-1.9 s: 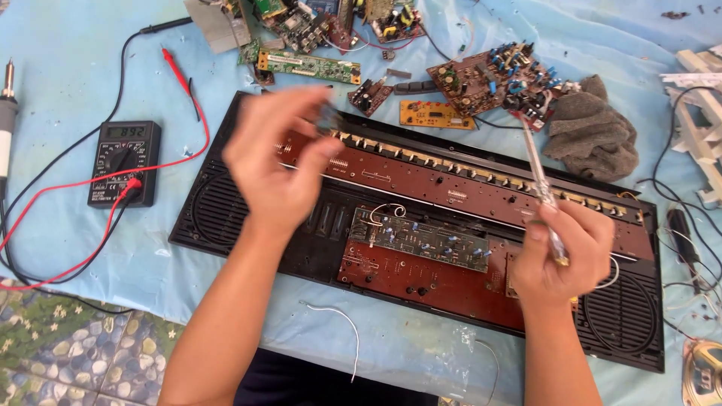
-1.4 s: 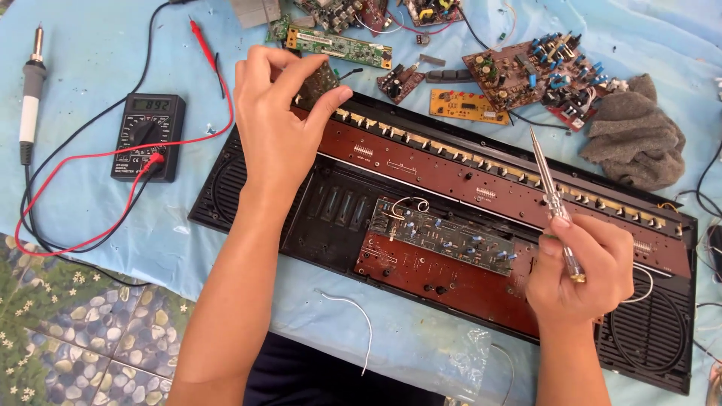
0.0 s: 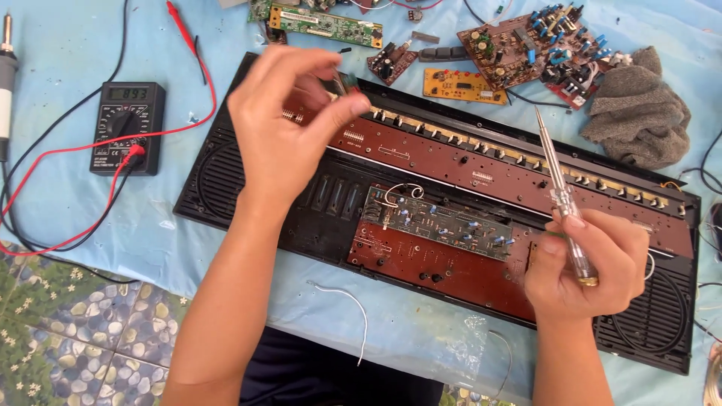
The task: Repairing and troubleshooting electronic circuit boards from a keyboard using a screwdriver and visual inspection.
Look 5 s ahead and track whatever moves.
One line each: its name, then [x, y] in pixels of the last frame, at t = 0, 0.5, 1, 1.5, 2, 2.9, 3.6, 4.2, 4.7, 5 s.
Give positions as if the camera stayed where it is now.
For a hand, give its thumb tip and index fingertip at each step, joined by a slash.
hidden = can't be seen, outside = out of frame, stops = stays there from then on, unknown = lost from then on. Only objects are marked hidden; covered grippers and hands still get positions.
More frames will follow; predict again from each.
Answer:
small brown circuit board: [343, 86] [478, 194] [483, 205] [483, 205] [496, 224] [495, 238] [506, 262] [507, 267] [487, 237] [479, 215]
clear-handled tester screwdriver: [565, 201] [604, 252] [611, 262] [605, 253] [664, 292] [551, 271] [550, 299] [549, 305] [577, 294] [577, 285]
left hand: [368, 103]/[342, 64] [461, 228]/[463, 176] [461, 235]/[460, 189] [462, 235]/[459, 188] [468, 250]/[474, 207] [493, 259]/[506, 216] [492, 267]/[508, 251] [489, 273]/[502, 257] [482, 252]/[485, 230] [470, 226]/[476, 207]
right hand: [551, 224]/[574, 223] [686, 296]/[668, 266] [696, 303]/[675, 271] [696, 292]/[673, 263] [655, 286]/[650, 263] [500, 250]/[518, 232] [501, 265]/[528, 257] [496, 271]/[528, 266] [528, 269]/[565, 258] [532, 245]/[543, 250]

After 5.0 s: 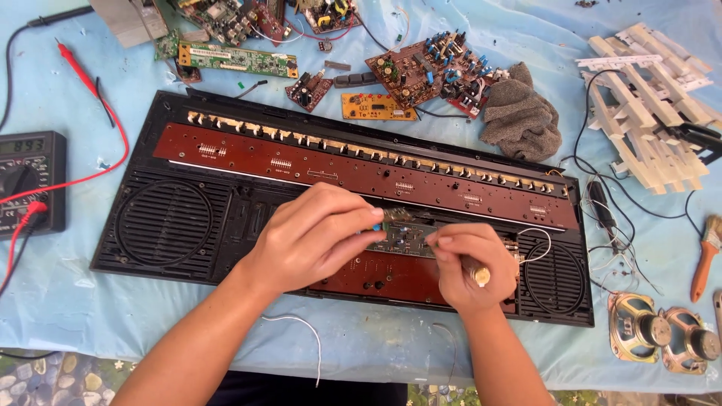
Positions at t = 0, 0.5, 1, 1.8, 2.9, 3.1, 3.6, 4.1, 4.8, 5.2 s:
small brown circuit board: [384, 221] [341, 182] [342, 176] [447, 328] [490, 391] [485, 360] [488, 342] [437, 354] [427, 348] [428, 354]
clear-handled tester screwdriver: [475, 268] [539, 111] [587, 161] [509, 375] outside [545, 392] [537, 381] [488, 392] [460, 388] [460, 392]
left hand: [378, 232]/[378, 215] [349, 182]/[346, 167] [352, 179]/[351, 164] [438, 345]/[449, 308] outside/[495, 394] [463, 376]/[480, 365] [459, 341]/[475, 331] [419, 366]/[438, 339] [418, 354]/[432, 332] [423, 358]/[433, 333]
right hand: [437, 240]/[446, 243] [498, 114]/[534, 69] [527, 144]/[556, 103] [466, 340]/[472, 324] [498, 393]/[496, 375] [492, 374]/[495, 344] [473, 361]/[494, 328] [419, 372]/[450, 335] [426, 352]/[442, 339] [417, 363]/[440, 341]

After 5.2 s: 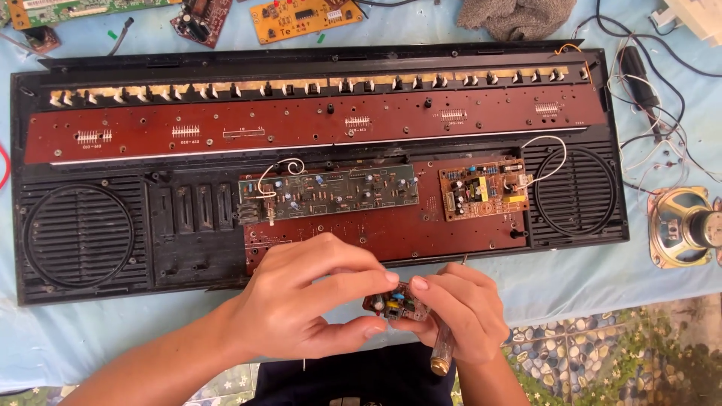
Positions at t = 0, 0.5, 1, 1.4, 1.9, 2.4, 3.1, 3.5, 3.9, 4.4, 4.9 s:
small brown circuit board: [396, 303] [405, 316] [407, 313] [399, 317] [395, 307] [372, 281] [341, 288] [307, 262] [320, 256] [303, 249] [307, 262]
clear-handled tester screwdriver: [444, 336] [442, 340] [447, 349] [442, 343] [446, 339] [549, 332] [475, 357] [419, 312] [409, 262] [396, 266] [404, 256]
left hand: [384, 312]/[389, 282] [388, 319]/[392, 298] [389, 324]/[398, 273] [377, 321]/[391, 307] [377, 320]/[396, 291] [370, 321]/[355, 270] [346, 321]/[364, 244] [288, 255]/[339, 225] [320, 231]/[345, 266] [292, 201]/[329, 265] [304, 215]/[334, 280]
right hand: [392, 311]/[416, 283] [392, 318]/[415, 289] [402, 321]/[423, 308] [411, 316]/[426, 305] [417, 298]/[428, 294] [594, 380]/[594, 349] [486, 378]/[466, 355] [418, 349]/[409, 299] [413, 272]/[410, 249] [381, 249]/[409, 258] [387, 263]/[407, 248]

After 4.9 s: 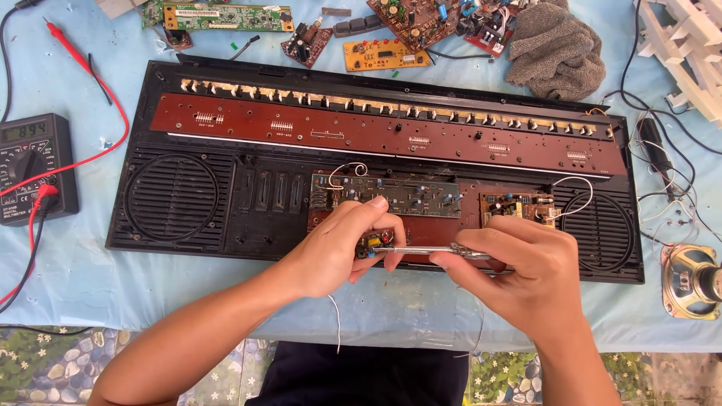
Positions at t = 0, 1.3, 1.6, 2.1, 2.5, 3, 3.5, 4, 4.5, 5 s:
small brown circuit board: [375, 242] [343, 220] [410, 224] [428, 224] [431, 259] [432, 288] [430, 288] [430, 294] [423, 288] [429, 306]
clear-handled tester screwdriver: [457, 251] [362, 272] [450, 271] [474, 294] [469, 316] [467, 325] [484, 350] [484, 346] [473, 347] [480, 351]
left hand: [383, 200]/[392, 264] [338, 221]/[361, 215] [403, 230]/[435, 182] [423, 246]/[430, 202] [422, 274]/[437, 230] [423, 307]/[449, 271] [430, 305]/[432, 277] [417, 292]/[426, 291] [410, 288]/[418, 284] [416, 306]/[423, 297]
right hand: [440, 256]/[460, 244] [366, 296]/[365, 258] [448, 282]/[437, 243] [472, 309]/[464, 264] [473, 335]/[452, 291] [500, 372]/[462, 317] [501, 383]/[465, 329] [503, 376]/[457, 325] [470, 365]/[449, 320] [480, 372]/[451, 325]

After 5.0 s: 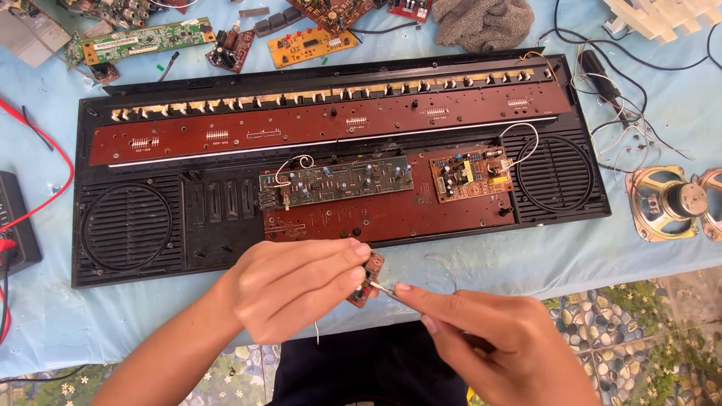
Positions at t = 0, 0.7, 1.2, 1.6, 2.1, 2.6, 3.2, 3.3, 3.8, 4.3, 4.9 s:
small brown circuit board: [365, 279] [354, 266] [351, 233] [341, 225] [351, 204] [342, 209] [356, 198] [367, 209] [394, 251] [379, 233] [370, 239]
clear-handled tester screwdriver: [429, 314] [415, 312] [400, 285] [388, 279] [392, 256] [394, 251] [418, 227] [430, 220] [441, 237] [453, 241] [429, 300]
left hand: [355, 282]/[356, 272] [348, 271]/[343, 260] [368, 251]/[345, 214] [365, 224]/[339, 209] [366, 208]/[336, 189] [371, 213]/[339, 206] [363, 207]/[340, 200] [369, 219]/[351, 209] [391, 266]/[380, 237] [384, 269]/[367, 216] [376, 265]/[355, 217]
right hand: [435, 334]/[395, 293] [418, 326]/[389, 289] [404, 300]/[384, 261] [390, 290]/[374, 255] [401, 270]/[383, 239] [393, 267]/[381, 232] [425, 242]/[413, 211] [432, 239]/[417, 210] [413, 262]/[415, 227] [442, 258]/[436, 216] [425, 311]/[416, 277]

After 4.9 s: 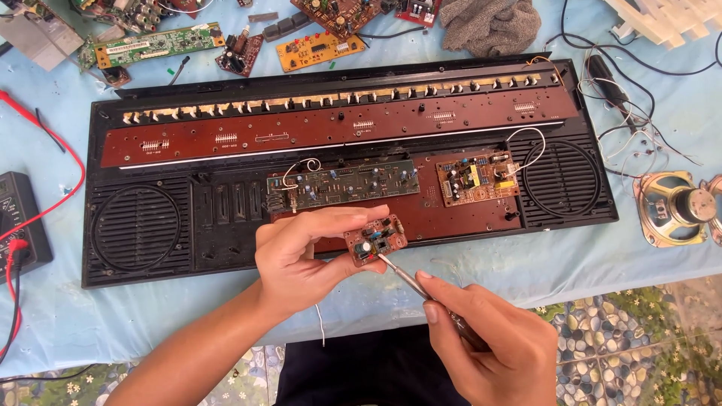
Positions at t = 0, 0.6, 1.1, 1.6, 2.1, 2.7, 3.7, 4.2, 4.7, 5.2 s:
small brown circuit board: [376, 240] [370, 243] [373, 248] [373, 241] [367, 239] [355, 226] [356, 230] [350, 186] [252, 8] [238, 10]
clear-handled tester screwdriver: [434, 302] [430, 310] [427, 310] [441, 306] [448, 283] [421, 291] [415, 293] [400, 244] [320, 51] [324, 22]
left hand: [381, 266]/[360, 219] [378, 266]/[354, 233] [380, 283]/[356, 233] [378, 263]/[365, 225] [355, 248]/[361, 220] [368, 247]/[334, 214] [371, 258]/[334, 222] [356, 213]/[328, 174] [265, 24]/[238, 2] [245, 20]/outside
right hand: [430, 313]/[422, 279] [429, 318]/[419, 284] [429, 323]/[422, 287] [439, 317]/[423, 286] [450, 296]/[428, 275] [430, 305]/[417, 270] [420, 298]/[411, 266] [403, 250]/[396, 219] [323, 51]/[318, 53] [321, 27]/[315, 10]

